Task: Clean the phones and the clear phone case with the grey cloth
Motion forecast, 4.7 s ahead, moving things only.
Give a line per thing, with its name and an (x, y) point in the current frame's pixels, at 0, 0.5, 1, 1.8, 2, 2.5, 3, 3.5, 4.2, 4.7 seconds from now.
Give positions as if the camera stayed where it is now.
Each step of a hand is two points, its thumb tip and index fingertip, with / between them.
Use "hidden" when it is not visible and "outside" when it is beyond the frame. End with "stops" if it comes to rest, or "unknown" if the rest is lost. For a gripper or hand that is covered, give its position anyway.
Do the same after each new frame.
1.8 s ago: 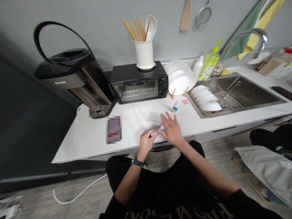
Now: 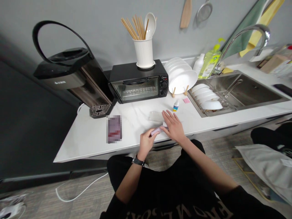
grey cloth: (168, 124) (166, 124) (159, 129) (168, 124) (168, 127) (169, 125) (165, 125) (161, 127) (165, 126) (164, 125)
right hand: (159, 127)/(160, 113) (151, 133)/(153, 117) (142, 140)/(144, 122) (154, 131)/(156, 116) (158, 127)/(159, 114) (157, 128)/(158, 115) (146, 138)/(148, 122) (141, 142)/(142, 126) (147, 136)/(143, 124) (164, 125)/(160, 119)

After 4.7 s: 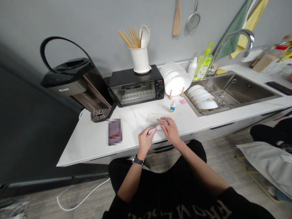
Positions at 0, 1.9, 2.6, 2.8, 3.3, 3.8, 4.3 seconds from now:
grey cloth: (162, 125) (149, 127) (150, 126) (148, 131) (147, 132) (151, 129) (154, 125)
right hand: (161, 125)/(157, 120) (147, 124)/(151, 126) (151, 120)/(151, 123) (145, 126)/(145, 125) (144, 127)/(146, 129) (150, 121)/(151, 126) (156, 119)/(152, 124)

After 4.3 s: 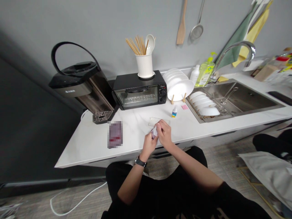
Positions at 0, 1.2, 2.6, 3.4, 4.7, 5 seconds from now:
lilac phone with black screen: (154, 132) (153, 135) hidden (158, 134) (161, 133) (159, 135)
grey cloth: (156, 130) (152, 136) (150, 138) (162, 131) (158, 133) (163, 134)
left hand: (158, 135)/(157, 136) (158, 134)/(159, 135) (157, 136)/(157, 136) (162, 136)/(162, 132) (153, 140)/(153, 124) (157, 142)/(154, 125)
right hand: (158, 124)/(154, 129) (153, 128)/(150, 132) (148, 130)/(151, 134) (162, 124)/(165, 132) (151, 146)/(147, 138) (160, 144)/(159, 132)

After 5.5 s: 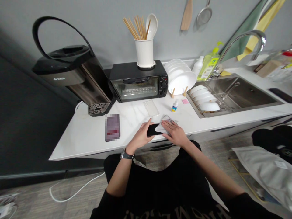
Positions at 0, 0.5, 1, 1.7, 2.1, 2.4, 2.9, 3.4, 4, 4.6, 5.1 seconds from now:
grey cloth: (165, 125) (164, 125) (164, 124) (170, 125) (157, 126) (164, 126) (166, 125) (157, 125) (154, 125) (155, 127) (157, 127)
right hand: (162, 135)/(160, 123) (158, 136)/(156, 125) (158, 136)/(156, 125) (163, 138)/(161, 124) (150, 140)/(147, 128) (161, 142)/(156, 129) (164, 140)/(158, 127) (154, 140)/(148, 129) (150, 143)/(145, 132) (148, 144)/(143, 132) (151, 149)/(147, 135)

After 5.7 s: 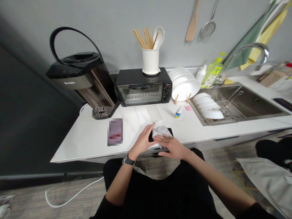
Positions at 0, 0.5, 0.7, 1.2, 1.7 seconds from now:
grey cloth: (162, 133) (169, 131) (158, 134) (165, 134) (171, 131)
right hand: (159, 157)/(153, 141) (166, 149)/(160, 136) (153, 155)/(148, 144) (163, 155)/(157, 139) (164, 145)/(161, 132)

